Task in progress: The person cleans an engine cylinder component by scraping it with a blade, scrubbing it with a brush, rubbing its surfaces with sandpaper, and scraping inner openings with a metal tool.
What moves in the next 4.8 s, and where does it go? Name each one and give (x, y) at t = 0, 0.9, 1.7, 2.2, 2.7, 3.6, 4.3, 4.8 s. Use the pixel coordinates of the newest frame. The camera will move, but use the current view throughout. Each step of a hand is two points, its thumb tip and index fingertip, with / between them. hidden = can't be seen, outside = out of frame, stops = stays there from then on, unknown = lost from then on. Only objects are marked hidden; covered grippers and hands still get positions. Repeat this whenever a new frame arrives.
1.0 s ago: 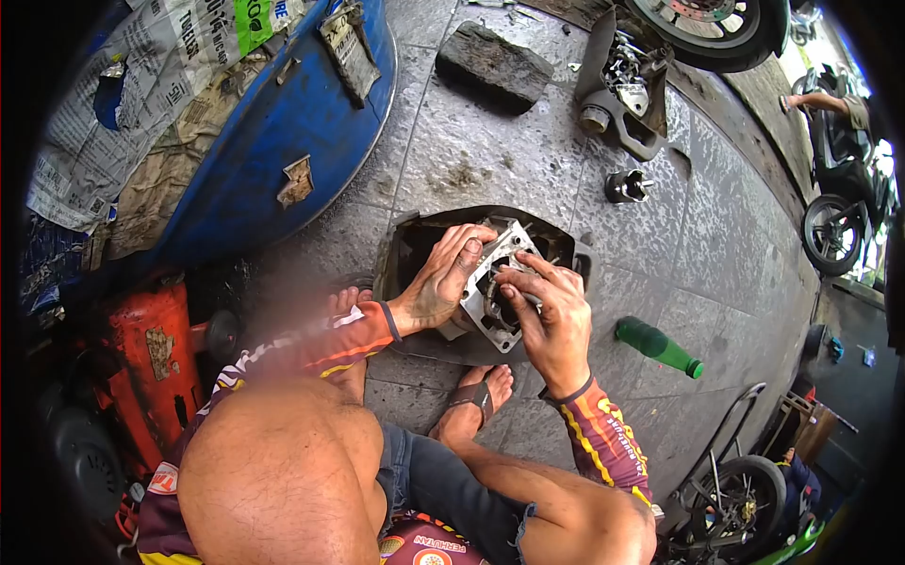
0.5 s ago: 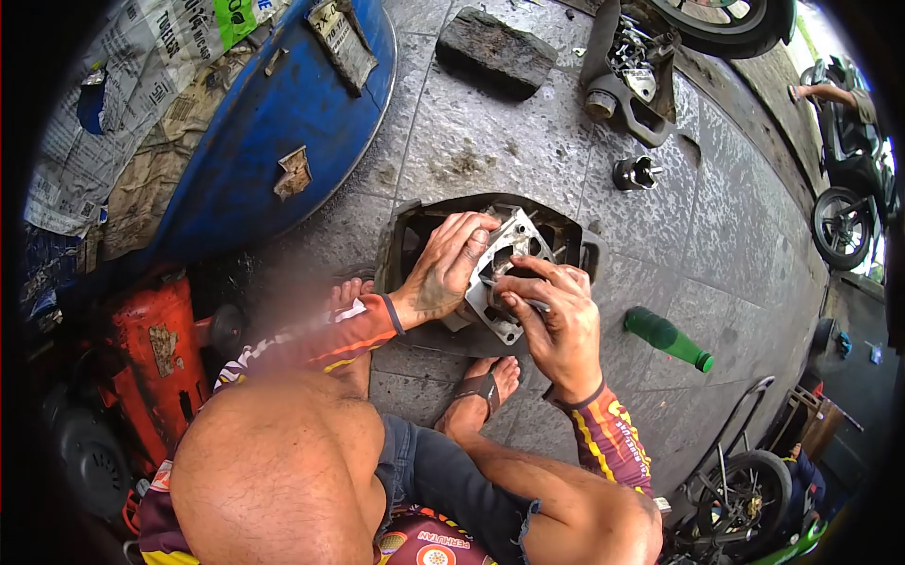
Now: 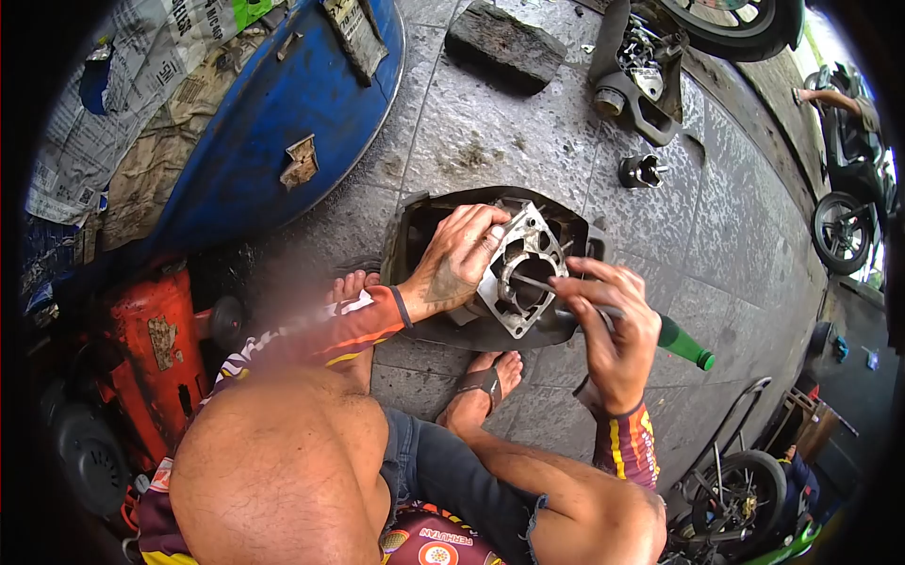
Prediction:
silver engine cylinder block: (522, 271) (522, 271) (523, 272) (522, 273) (522, 272) (524, 273) (541, 277) (540, 284)
thin metal scraping tool: (561, 292) (547, 322) (553, 344) (543, 339) (551, 339) (564, 341) (626, 337) (614, 351)
left hand: (495, 235)/(503, 220) (501, 237)/(505, 221) (497, 238)/(502, 221) (499, 235)/(501, 223) (499, 235)/(502, 220) (500, 241)/(504, 221) (511, 338)/(564, 265) (491, 324)/(581, 288)
right hand: (566, 299)/(563, 291) (527, 324)/(529, 311) (534, 335)/(533, 328) (531, 337)/(531, 329) (531, 334)/(529, 324) (552, 339)/(547, 330) (653, 357)/(631, 335) (630, 362)/(614, 344)

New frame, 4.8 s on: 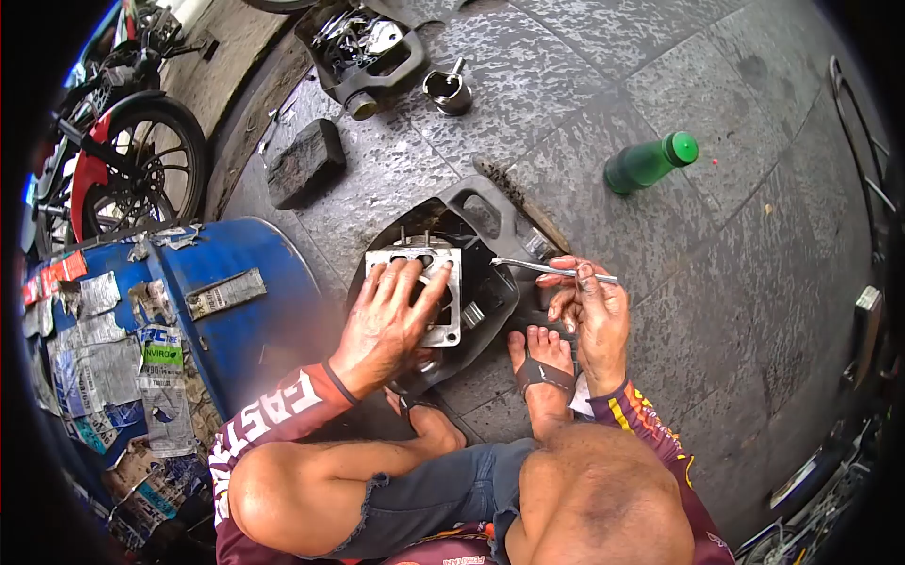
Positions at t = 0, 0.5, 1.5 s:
silver engine cylinder block: (417, 297) (419, 296) (410, 321)
thin metal scraping tool: (554, 270) (578, 271) (465, 297)
left hand: (429, 350)/(444, 266) (409, 353)/(421, 295) (401, 363)/(372, 303)
right hand: (586, 261)/(555, 261) (598, 263)/(571, 264) (457, 298)/(450, 291)

